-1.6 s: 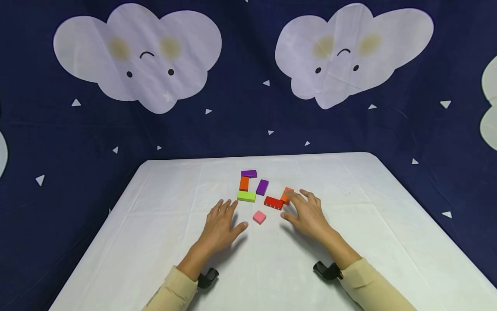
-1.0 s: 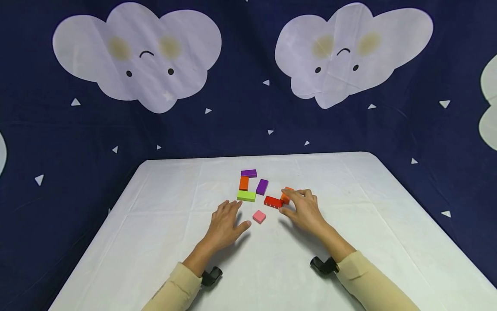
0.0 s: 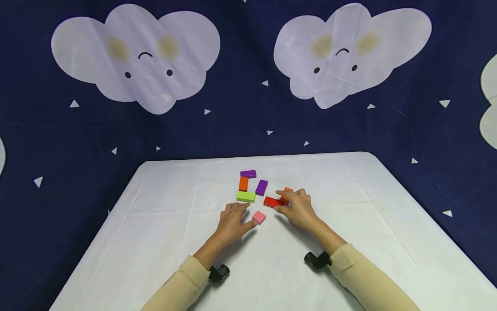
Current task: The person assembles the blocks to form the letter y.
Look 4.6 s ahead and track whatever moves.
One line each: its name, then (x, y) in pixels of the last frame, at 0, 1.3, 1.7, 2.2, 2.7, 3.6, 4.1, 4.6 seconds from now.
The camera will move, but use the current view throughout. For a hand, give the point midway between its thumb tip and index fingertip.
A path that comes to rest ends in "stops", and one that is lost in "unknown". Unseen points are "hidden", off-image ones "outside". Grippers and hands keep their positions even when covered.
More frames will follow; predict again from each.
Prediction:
small pink block: (259, 218) (259, 216) (259, 216) (259, 216) (259, 216) (259, 224) (261, 231) (262, 235)
red block: (273, 202) (273, 202) (273, 203) (274, 203) (274, 203) (276, 208) (277, 216) (277, 221)
left hand: (253, 214) (262, 215) (261, 216) (261, 217) (260, 218) (260, 225) (262, 233) (264, 237)
right hand: (276, 200) (276, 203) (276, 203) (276, 204) (277, 204) (280, 208) (281, 215) (281, 220)

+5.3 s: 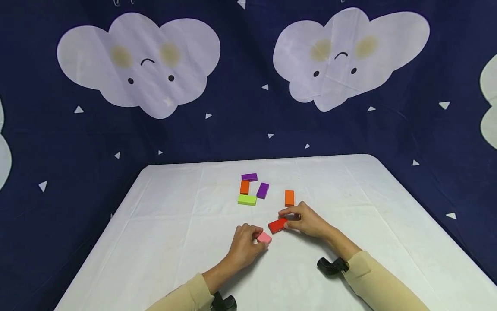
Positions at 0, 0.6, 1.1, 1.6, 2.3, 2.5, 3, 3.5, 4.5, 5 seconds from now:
left hand: (265, 239) (262, 237) (262, 238) (265, 238) (269, 237) (269, 237) (270, 237) (270, 237) (270, 230) (274, 228)
right hand: (283, 222) (283, 222) (282, 222) (280, 221) (279, 221) (279, 221) (278, 221) (278, 220) (281, 209) (285, 199)

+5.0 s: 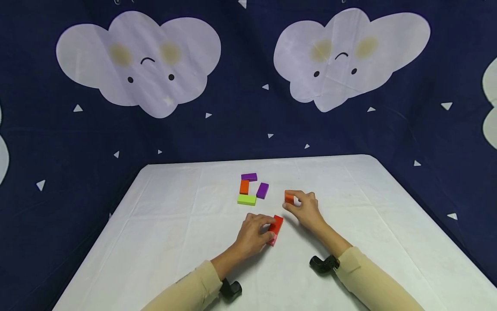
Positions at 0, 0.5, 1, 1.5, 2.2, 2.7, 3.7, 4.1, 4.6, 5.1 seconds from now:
orange block: (289, 198) (289, 198) (289, 198) (289, 198) (289, 198) (290, 198) (285, 205) stops

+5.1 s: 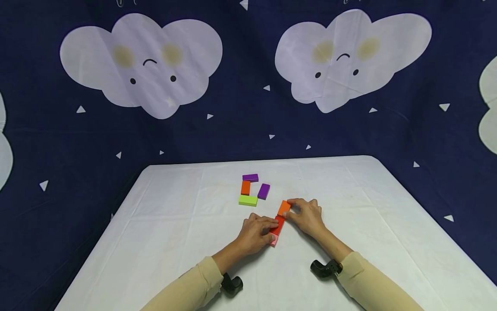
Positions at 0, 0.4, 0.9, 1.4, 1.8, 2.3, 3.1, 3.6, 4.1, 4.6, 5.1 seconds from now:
left hand: (277, 232) (277, 232) (278, 232) (277, 232) (277, 232) (275, 226) (254, 213) (247, 204) (250, 198) (259, 192) (262, 189)
right hand: (287, 208) (286, 209) (286, 210) (286, 210) (286, 209) (286, 207) (279, 216) stops

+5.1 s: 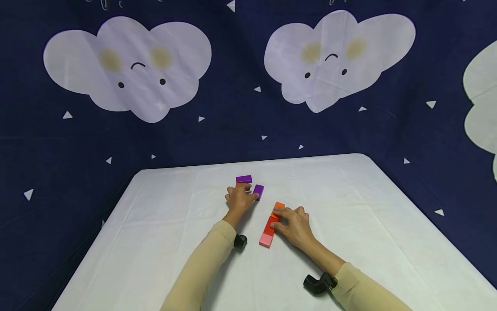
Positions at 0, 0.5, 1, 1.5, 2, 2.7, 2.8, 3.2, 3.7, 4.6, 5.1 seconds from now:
purple block: (258, 192) (258, 192) (257, 192) (257, 190) (249, 184) (243, 201) (244, 205) (245, 222) (248, 233) stops
left hand: (255, 191) (257, 193) (257, 194) (254, 191) (244, 186) (239, 203) (240, 206) (239, 222) (243, 231) stops

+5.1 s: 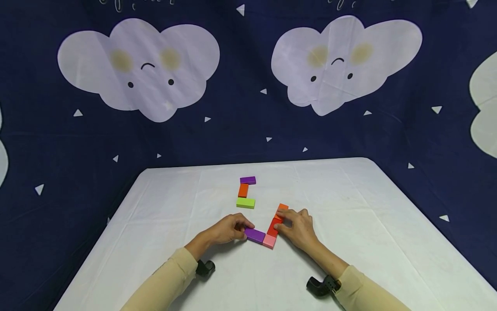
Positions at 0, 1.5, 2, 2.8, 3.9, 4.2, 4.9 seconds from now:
left hand: (250, 233) (246, 210) (242, 200) (244, 202) (243, 204) (241, 203) (237, 204)

